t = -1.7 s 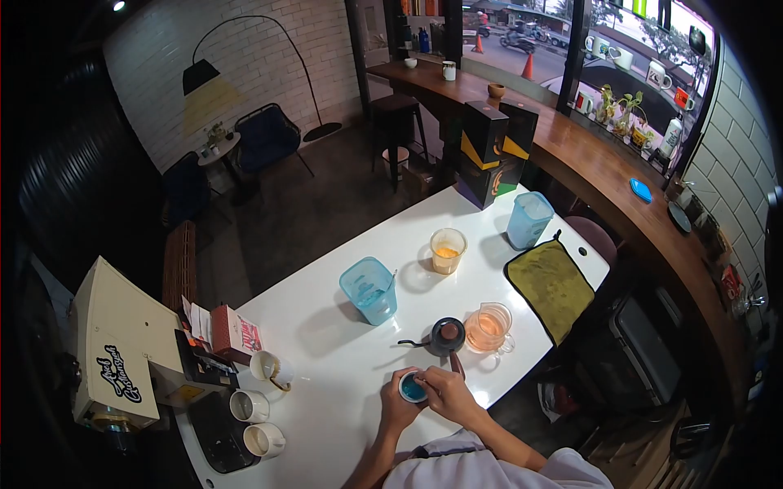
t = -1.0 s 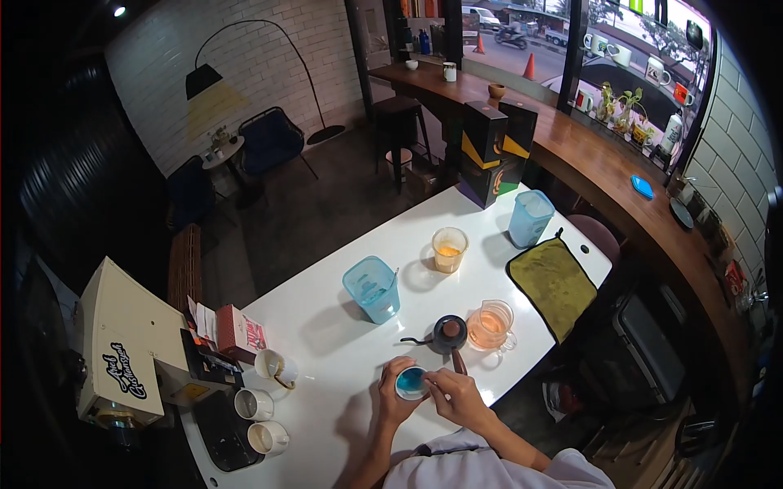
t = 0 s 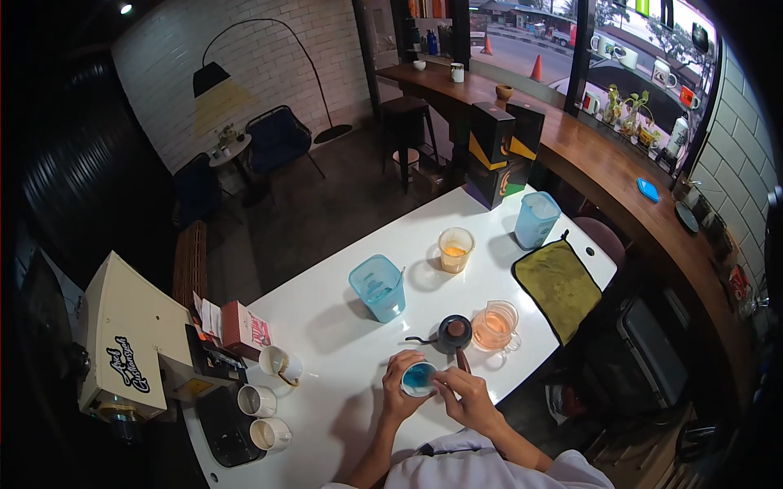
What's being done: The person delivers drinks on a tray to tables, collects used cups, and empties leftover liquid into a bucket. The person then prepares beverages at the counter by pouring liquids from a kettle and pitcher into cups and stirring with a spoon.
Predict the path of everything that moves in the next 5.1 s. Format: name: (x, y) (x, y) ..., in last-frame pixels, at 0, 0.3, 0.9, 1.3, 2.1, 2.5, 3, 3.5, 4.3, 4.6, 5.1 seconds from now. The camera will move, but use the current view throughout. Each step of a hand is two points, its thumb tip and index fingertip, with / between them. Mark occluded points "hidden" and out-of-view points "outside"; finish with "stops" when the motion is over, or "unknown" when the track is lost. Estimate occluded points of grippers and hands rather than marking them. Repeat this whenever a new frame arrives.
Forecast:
paper cup of blue drink: (418, 379) (418, 367) (419, 360) (413, 379) (419, 382) (424, 381) stops
metal spoon: (429, 381) (435, 376) (484, 345) (516, 323) (503, 328) stops
left hand: (439, 385)/(422, 357) (442, 375)/(423, 346) (440, 368)/(426, 339) (437, 388)/(419, 362) (445, 387)/(423, 367) (448, 385)/(427, 365) (433, 390)/(410, 363) (450, 464)/(453, 450) outside outside outside
right hand: (440, 387)/(434, 379) (458, 389)/(449, 381) (526, 354)/(517, 349) (534, 331)/(529, 327) (511, 321)/(513, 323) (512, 325)/(517, 318) (538, 364)/(547, 352) (483, 484)/(487, 478) outside unknown

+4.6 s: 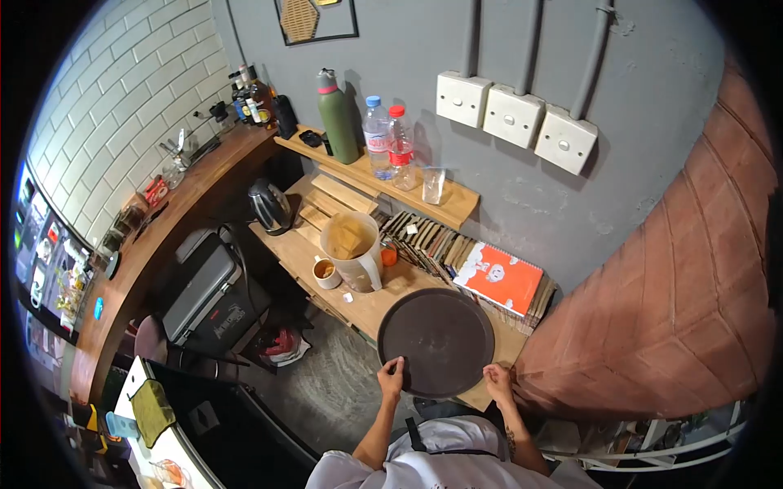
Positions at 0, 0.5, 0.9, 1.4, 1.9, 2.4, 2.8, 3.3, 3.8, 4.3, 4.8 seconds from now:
round dark brown serving tray: (436, 342) (360, 396) (281, 486) outside outside outside outside outside hidden hidden hidden
left hand: (403, 358)/(401, 358) (328, 424)/(310, 415) outside outside outside outside outside outside outside unknown
right hand: (484, 371)/(482, 370) (396, 361)/(393, 346) (270, 446)/(256, 437) outside outside outside outside outside unknown

